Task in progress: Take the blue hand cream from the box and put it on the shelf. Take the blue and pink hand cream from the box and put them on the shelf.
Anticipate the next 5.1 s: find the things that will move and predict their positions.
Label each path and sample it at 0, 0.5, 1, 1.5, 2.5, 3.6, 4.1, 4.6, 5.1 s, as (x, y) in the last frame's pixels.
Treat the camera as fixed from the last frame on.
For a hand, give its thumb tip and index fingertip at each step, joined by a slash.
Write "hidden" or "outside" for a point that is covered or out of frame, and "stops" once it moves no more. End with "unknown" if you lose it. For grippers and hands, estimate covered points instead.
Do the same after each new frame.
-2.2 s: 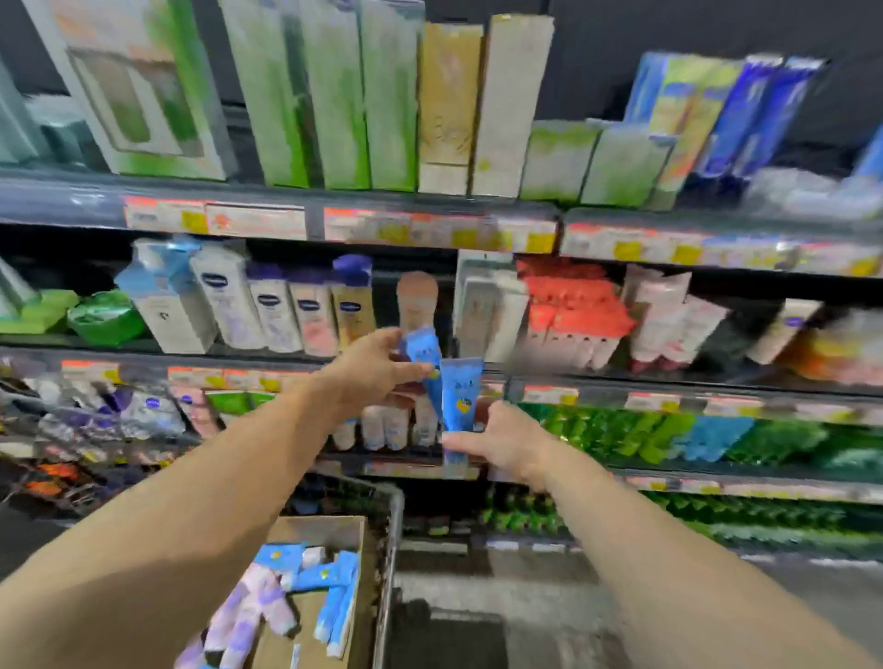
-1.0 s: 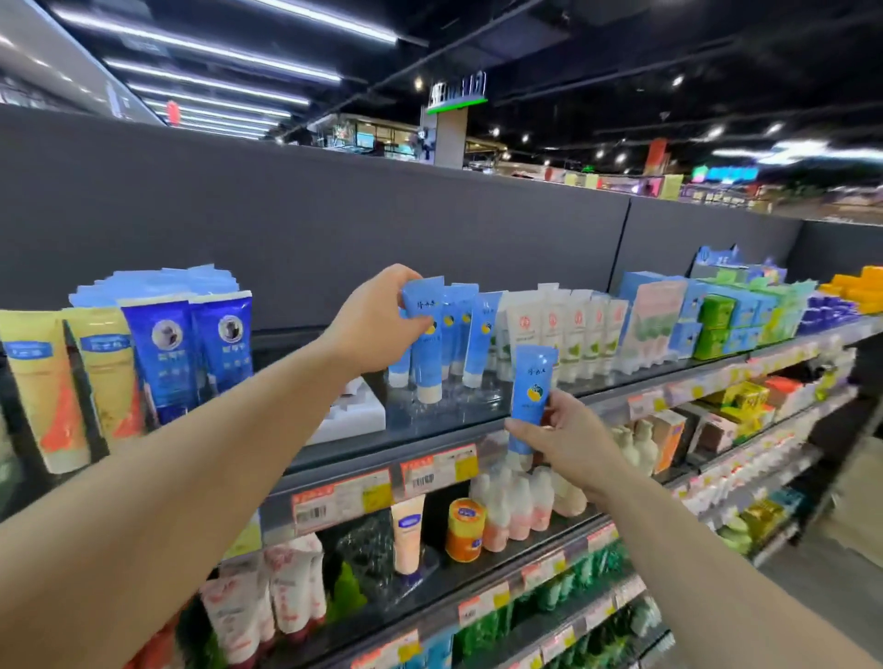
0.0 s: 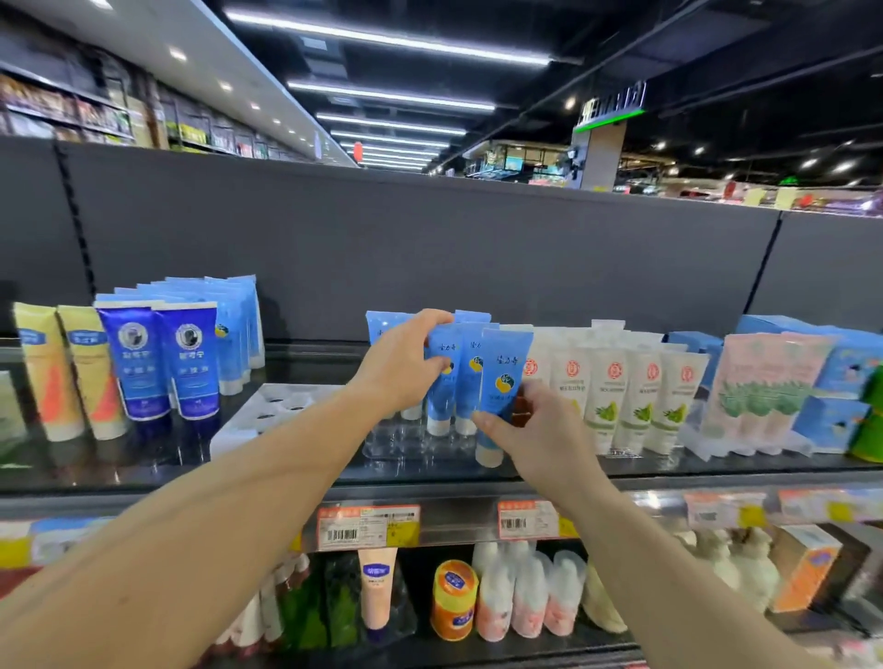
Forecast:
blue hand cream tube: (499, 393) (472, 384) (398, 367) (407, 369) (410, 376) hidden hidden hidden hidden
left hand: (444, 356)/(449, 313) (432, 338)/(427, 306) (391, 335)/(386, 329) (399, 337)/(396, 328) (409, 345)/(396, 321) outside unknown
right hand: (476, 408)/(485, 392) (448, 400)/(455, 379) (405, 422)/(419, 398) (415, 444)/(420, 429) (415, 444)/(419, 430) outside unknown

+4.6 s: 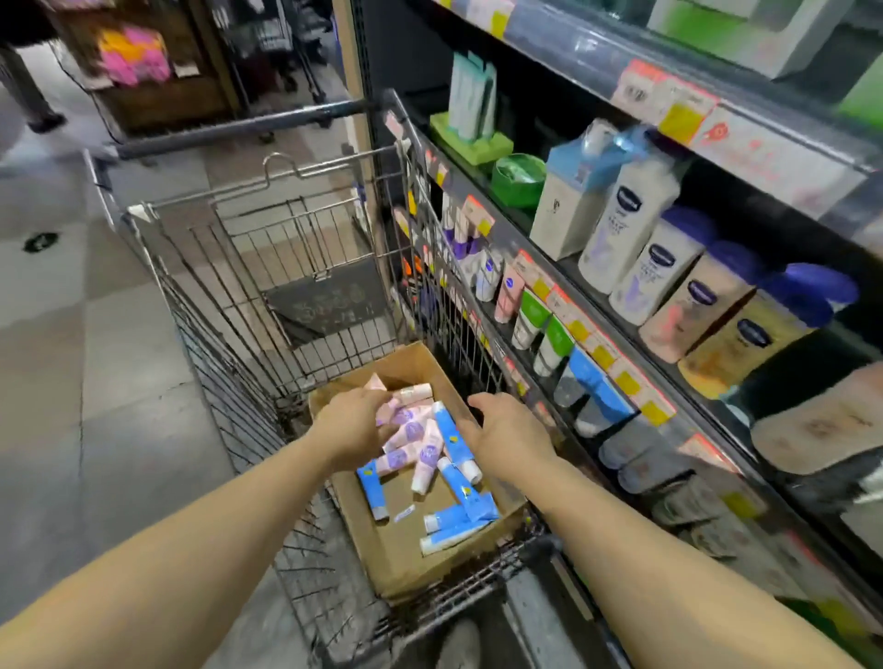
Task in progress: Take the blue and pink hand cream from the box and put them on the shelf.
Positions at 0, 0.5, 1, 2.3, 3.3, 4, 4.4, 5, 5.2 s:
blue hand cream tube: (373, 488) (373, 488) (377, 489) (426, 472) (480, 457) (467, 388) (814, 612) hidden hidden
blue hand cream tube: (459, 484) (459, 484) (459, 484) (459, 484) (449, 499) (400, 398) (636, 487) hidden hidden
left hand: (399, 424)/(390, 399) (365, 461)/(362, 445) (368, 465)/(361, 456) (425, 465)/(431, 461) (443, 504)/(441, 484) (407, 415)/(416, 413) (666, 571)/(660, 547) unknown
right hand: (458, 415)/(470, 408) (427, 457)/(429, 459) (397, 486)/(409, 478) (402, 491)/(416, 484) (460, 473)/(470, 472) (440, 416)/(449, 406) (697, 647)/(744, 600) unknown

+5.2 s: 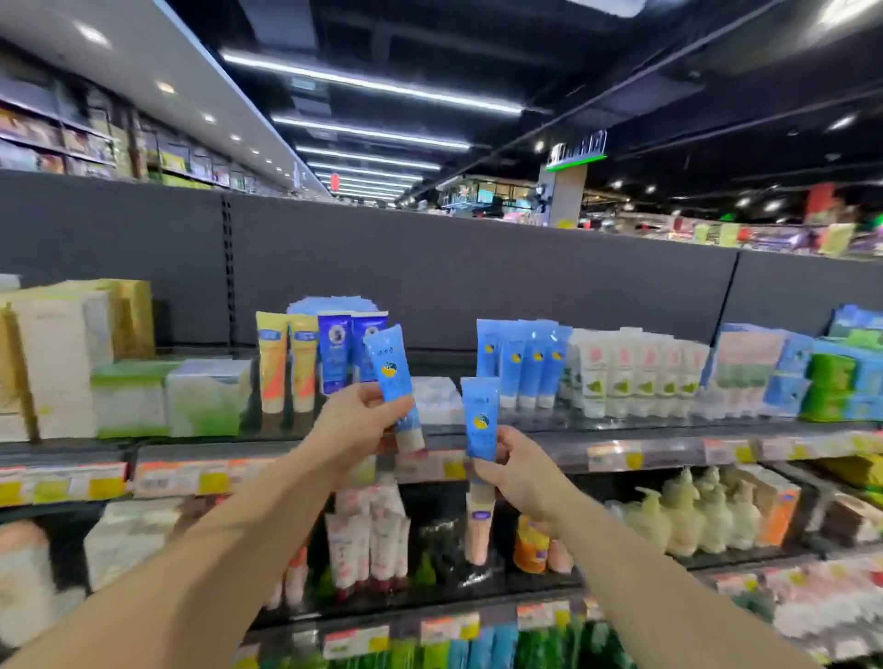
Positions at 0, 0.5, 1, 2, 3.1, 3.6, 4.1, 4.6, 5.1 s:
blue hand cream tube: (481, 428) (560, 380) (561, 363) (563, 370) (535, 367) (530, 362) (531, 367) (538, 363) (537, 362)
blue hand cream tube: (395, 385) (479, 350) (494, 358) (497, 359) (504, 373) stops
left hand: (409, 402)/(409, 399) (490, 366)/(482, 358) (499, 370)/(490, 358) (500, 375)/(486, 357) (522, 334)/(515, 334) (515, 328)/(509, 328) (516, 333)/(512, 334) (523, 329)/(516, 328) (522, 327)/(514, 328)
right hand: (462, 463)/(470, 442) (542, 397)/(544, 384) (543, 378)/(544, 365) (546, 383)/(546, 370) (581, 344)/(567, 331) (571, 317)/(546, 313) (580, 321)/(551, 318) (585, 321)/(558, 319) (567, 322)/(564, 320)

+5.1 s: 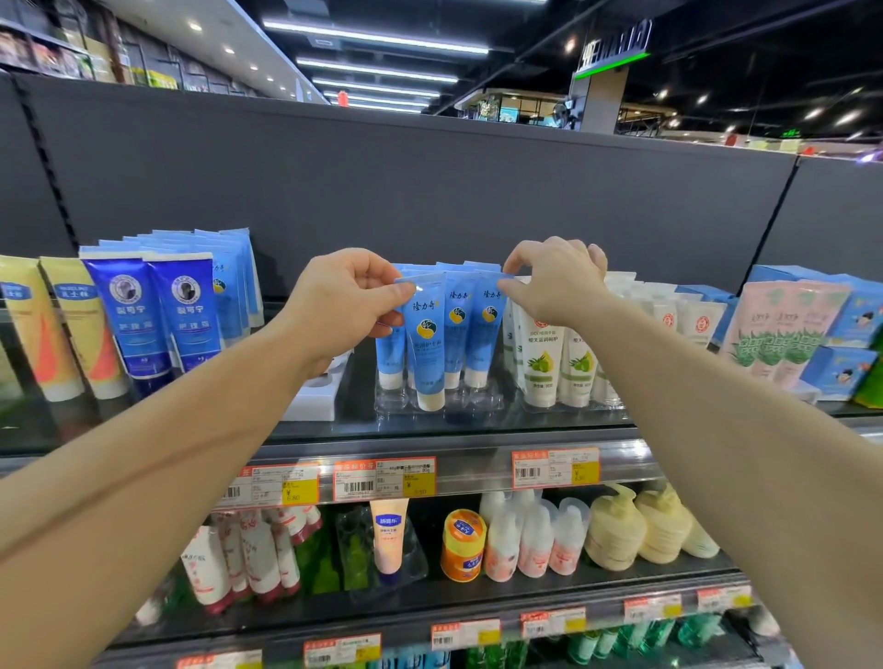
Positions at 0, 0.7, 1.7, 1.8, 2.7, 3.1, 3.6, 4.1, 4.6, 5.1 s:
blue hand cream tube: (426, 339) (427, 347) (425, 349) (425, 347) (492, 341) stops
left hand: (410, 281)/(399, 282) (409, 289)/(401, 291) (408, 290)/(401, 292) (409, 290)/(402, 292) (481, 281)/(482, 286) (481, 282)/(479, 276) (437, 284)/(440, 271) outside/(2, 381) unknown
right hand: (505, 270)/(506, 266) (503, 270)/(509, 266) (498, 279)/(491, 271) (496, 278)/(490, 268) (528, 287)/(531, 262) (518, 290)/(521, 262) (486, 284)/(489, 258) (73, 366)/(89, 324) unknown

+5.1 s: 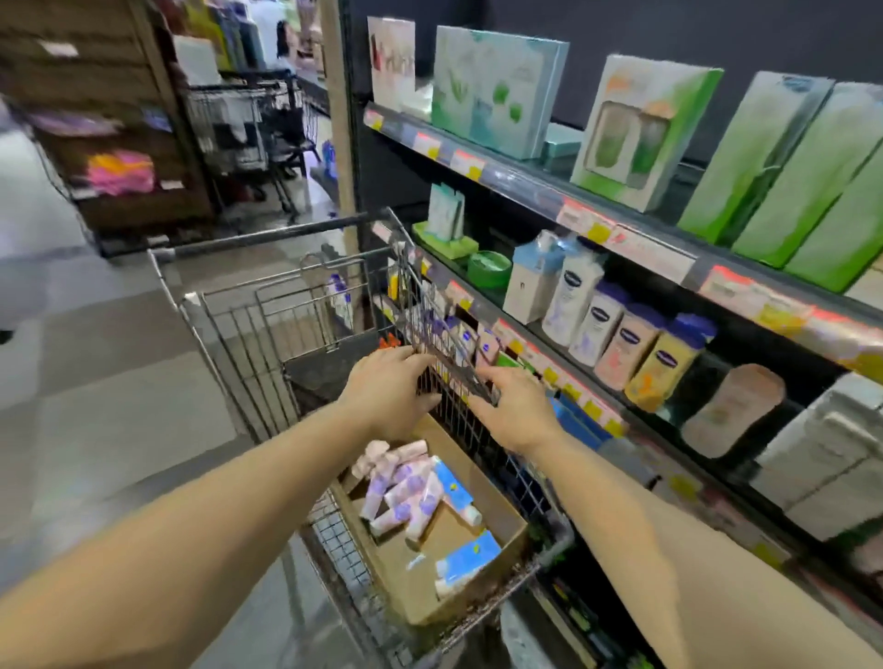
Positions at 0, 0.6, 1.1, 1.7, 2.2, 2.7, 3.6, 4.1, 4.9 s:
blue hand cream tube: (454, 491) (454, 491) (456, 495) (451, 484) (482, 502) (479, 480) outside hidden hidden
blue hand cream tube: (468, 555) (468, 555) (468, 555) (468, 555) (459, 551) (435, 498) outside hidden hidden
left hand: (440, 392)/(431, 349) (441, 459)/(437, 441) (434, 482)/(442, 477) (451, 486)/(454, 481) (449, 563)/(450, 555) (419, 534)/(417, 525) outside unknown
right hand: (466, 395)/(475, 368) (478, 449)/(486, 439) (454, 506)/(460, 499) (445, 500)/(451, 491) (467, 513)/(474, 507) (457, 491)/(472, 490) outside unknown

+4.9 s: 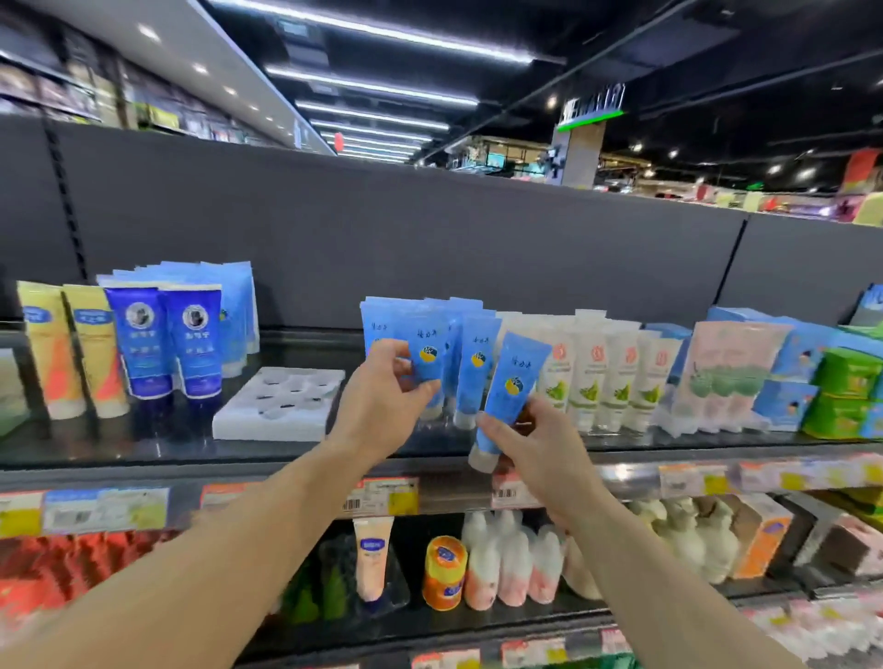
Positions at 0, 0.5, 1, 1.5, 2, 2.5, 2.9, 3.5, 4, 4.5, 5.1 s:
blue hand cream tube: (508, 397) (533, 388) (524, 388) (524, 388) (507, 386) (416, 383) (407, 355) (416, 371) stops
blue hand cream tube: (429, 363) (445, 364) stops
left hand: (436, 378)/(420, 354) (447, 379)/(431, 354) (451, 388)/(440, 362) (454, 384)/(439, 360) (442, 379)/(415, 357) (419, 391)/(409, 365) (412, 356)/(398, 343) (421, 370)/(404, 355) (425, 369)/(406, 353) (416, 373)/(387, 353) (309, 491)/(290, 452)
right hand: (478, 411)/(480, 404) (498, 408)/(507, 387) (491, 407)/(499, 385) (490, 407)/(498, 384) (474, 405)/(481, 381) (387, 421)/(391, 390) (449, 429)/(441, 421) (463, 432)/(454, 426) (462, 433)/(453, 426) (460, 433)/(451, 421) (329, 470)/(315, 464)

